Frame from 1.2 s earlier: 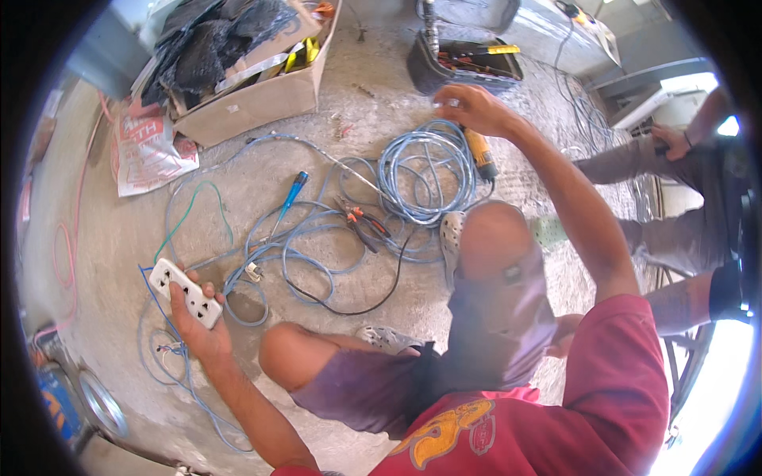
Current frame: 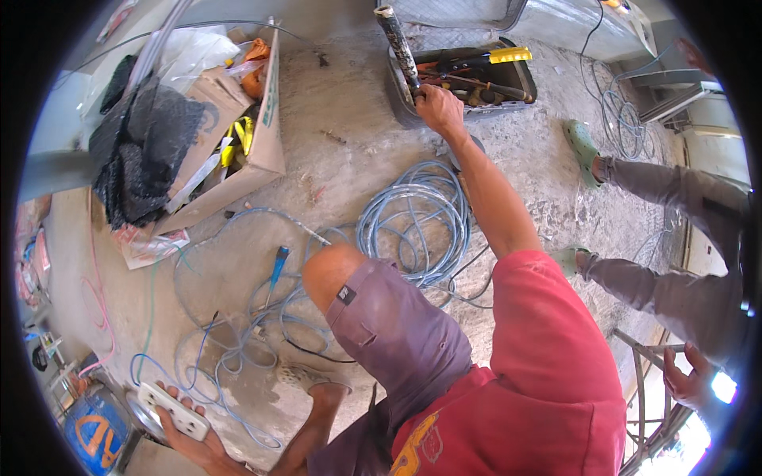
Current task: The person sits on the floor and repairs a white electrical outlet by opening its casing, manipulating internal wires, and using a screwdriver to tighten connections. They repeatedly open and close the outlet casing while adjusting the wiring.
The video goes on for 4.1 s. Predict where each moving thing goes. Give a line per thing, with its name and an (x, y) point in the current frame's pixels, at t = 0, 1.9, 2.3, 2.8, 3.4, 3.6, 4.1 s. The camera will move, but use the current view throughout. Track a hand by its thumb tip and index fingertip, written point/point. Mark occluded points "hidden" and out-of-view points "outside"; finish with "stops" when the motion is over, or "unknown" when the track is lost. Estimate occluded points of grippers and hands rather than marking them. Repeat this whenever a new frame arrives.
white electrical outlet with wires: (174, 411) (192, 301) (230, 297) (237, 278) (258, 304) (230, 347) (190, 368)
yellow and black screwdriver: hidden hidden (444, 110) (444, 110) (442, 101) (441, 96) (436, 78)
left hand: (156, 406)/(155, 384) (176, 303)/(188, 292) (219, 281)/(225, 283) (234, 263)/(233, 262) (255, 293)/(246, 281) (234, 342)/(213, 330) (180, 366)/(179, 340)
right hand: (418, 99)/(419, 93) (463, 91)/(465, 92) (504, 94)/(508, 86) (507, 102)/(498, 90) (436, 112)/(435, 110) (426, 95)/(421, 94) (506, 69)/(486, 66)

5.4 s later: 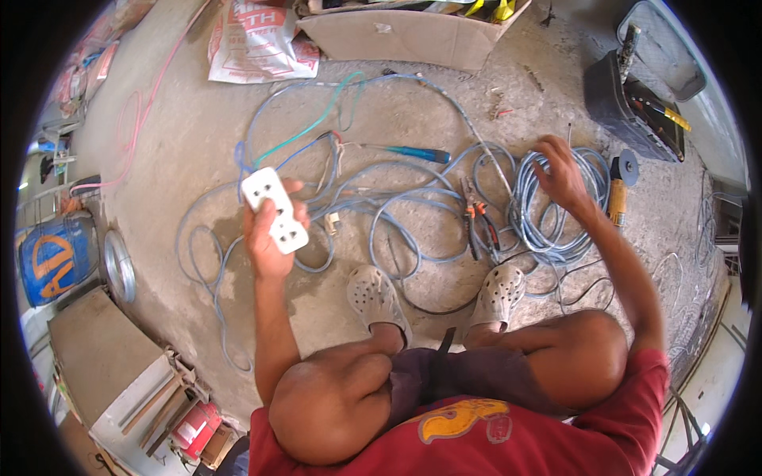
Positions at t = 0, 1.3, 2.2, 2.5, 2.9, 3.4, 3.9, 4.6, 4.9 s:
white electrical outlet with wires: (275, 211) (343, 230) (325, 213) (327, 212) (336, 208) (309, 181) (274, 197) (283, 215) (298, 228)
blue-handled screwdriver: (407, 151) (419, 184) (367, 240) (361, 247) (369, 236) (302, 258) (209, 300) (241, 279) (235, 304)
yellow and black screwdriver: (560, 159) hidden (496, 190) (496, 190) (496, 190) hidden hidden hidden hidden
left hand: (264, 203)/(269, 177) (357, 240)/(333, 203) (334, 210)/(319, 181) (335, 214)/(319, 181) (343, 210)/(328, 175) (326, 205)/(301, 173) (294, 222)/(276, 202) (296, 234)/(284, 213) (311, 238)/(282, 205)
right hand: (538, 166)/(537, 150) (488, 202)/(474, 175) (458, 250)/(429, 217) (452, 254)/(423, 222) (456, 246)/(431, 215) (399, 220)/(374, 207) (270, 243)/(225, 231) (323, 198)/(277, 150) unknown

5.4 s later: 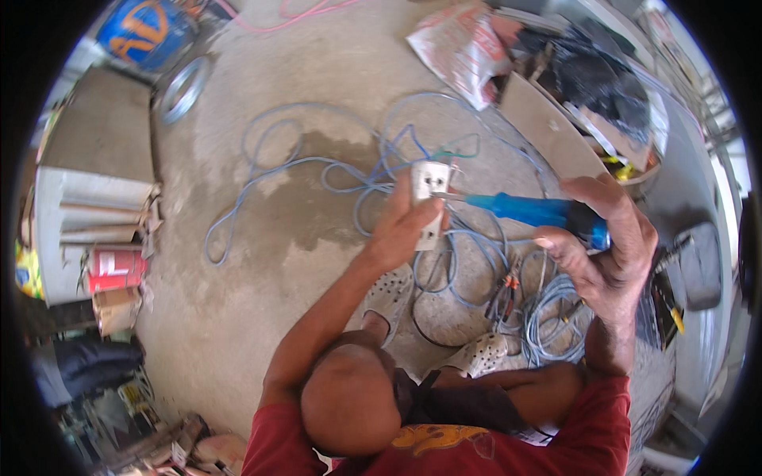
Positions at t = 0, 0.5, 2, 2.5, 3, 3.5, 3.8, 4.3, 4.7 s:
white electrical outlet with wires: (430, 202) (453, 218) (441, 205) (446, 204) (457, 202) (469, 205) (468, 203) (465, 200) (461, 194)
blue-handled screwdriver: (519, 208) (553, 246) (527, 236) (534, 242) (540, 238) (549, 237) (549, 227) (545, 223) (538, 229)
left hand: (442, 203)/(439, 176) (465, 220)/(463, 189) (448, 214)/(446, 174) (453, 215)/(450, 172) (465, 211)/(464, 176) (475, 214)/(478, 180) (474, 209)/(476, 178) (471, 207)/(473, 180) (469, 201)/(465, 171)
right hand: (545, 238)/(568, 190) (566, 273)/(603, 223) (550, 269)/(565, 239) (550, 274)/(574, 250) (557, 262)/(583, 238) (572, 264)/(594, 223) (558, 275)/(591, 224) (556, 252)/(588, 206) (555, 259)/(578, 231)

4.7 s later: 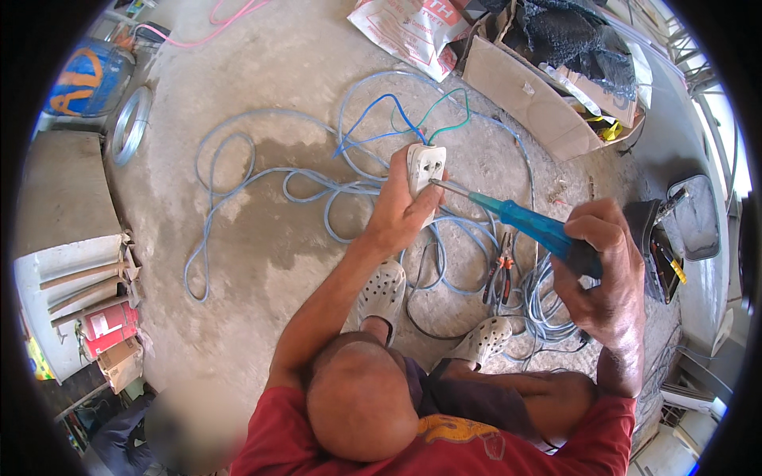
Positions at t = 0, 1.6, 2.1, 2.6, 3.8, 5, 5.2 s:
white electrical outlet with wires: (426, 181) (428, 169) (426, 163) (438, 155) (427, 165) (427, 180) (439, 172)
blue-handled screwdriver: (524, 221) (523, 227) hidden hidden (504, 203) (515, 217) (513, 222)
left hand: (437, 188)/(425, 152) (443, 192)/(421, 149) (439, 190)/(419, 146) (435, 185)/(416, 145) (426, 191)/(402, 152) (436, 187)/(428, 157) (446, 191)/(431, 157)
right hand: (548, 253)/(574, 219) (568, 246)/(590, 208) unknown

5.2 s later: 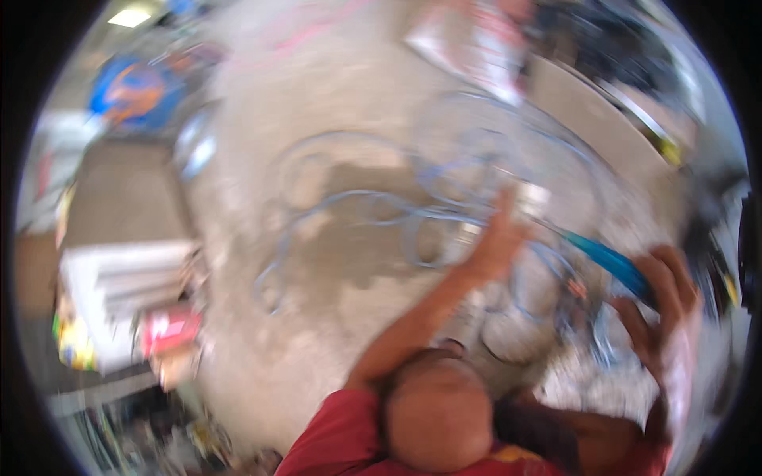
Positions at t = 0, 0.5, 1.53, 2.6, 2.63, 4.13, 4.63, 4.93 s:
white electrical outlet with wires: (527, 205) (555, 201) (483, 264) (480, 263) (478, 263) (507, 264) (506, 255) (496, 245)
blue-handled screwdriver: (605, 259) (611, 254) (539, 288) (536, 291) (533, 292) (556, 299) (559, 289) (576, 277)
left hand: (534, 224)/(519, 189) (556, 227)/(545, 177) (491, 270)/(485, 240) (486, 272)/(483, 245) (485, 271)/(482, 244) (508, 274)/(504, 245) (508, 264)/(508, 238) (506, 253)/(505, 222)
right hand: (622, 295)/(638, 263) (640, 275)/(645, 252) (555, 318)/(557, 302) (552, 322)/(552, 305) (551, 322)/(551, 305) (574, 315)/(567, 296) (582, 309)/(575, 300) (600, 309)/(597, 282)

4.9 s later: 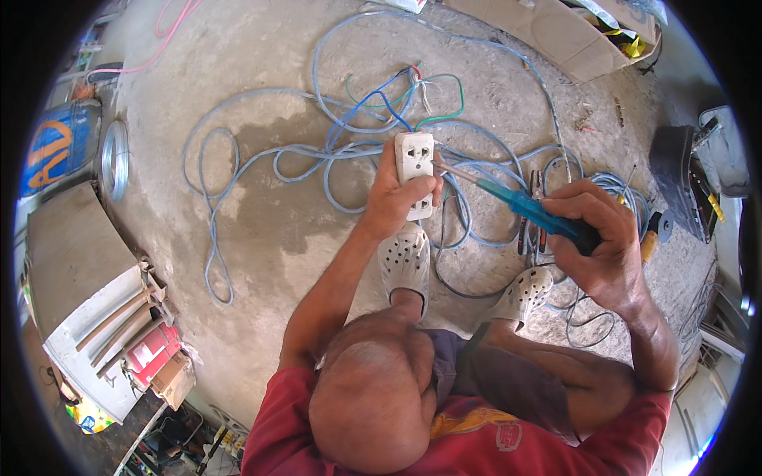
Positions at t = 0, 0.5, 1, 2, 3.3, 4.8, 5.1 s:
white electrical outlet with wires: (416, 174) (417, 177) (413, 179) (398, 146) (440, 185) (427, 187) (428, 167)
blue-handled screwdriver: (522, 205) (509, 212) (483, 218) (497, 233) (482, 254) stops
coil of light blue cable: (614, 202) (614, 202) (614, 202) (614, 202) (588, 266) (557, 337) (557, 337)
orange angle grinder: (651, 240) (651, 240) (651, 240) (651, 240) (651, 240) (661, 283) (655, 299)
left hand: (431, 180)/(421, 142) (434, 185)/(423, 144) (428, 193)/(415, 152) (412, 158)/(406, 116) (445, 202)/(445, 160) (436, 206)/(431, 159) (438, 179)/(433, 136)
right hand: (564, 241)/(556, 208) (552, 244)/(539, 215) (521, 276)/(527, 262) (519, 253)/(519, 237) (587, 227)/(587, 228) (640, 281)/(642, 293) (637, 296)/(644, 309)

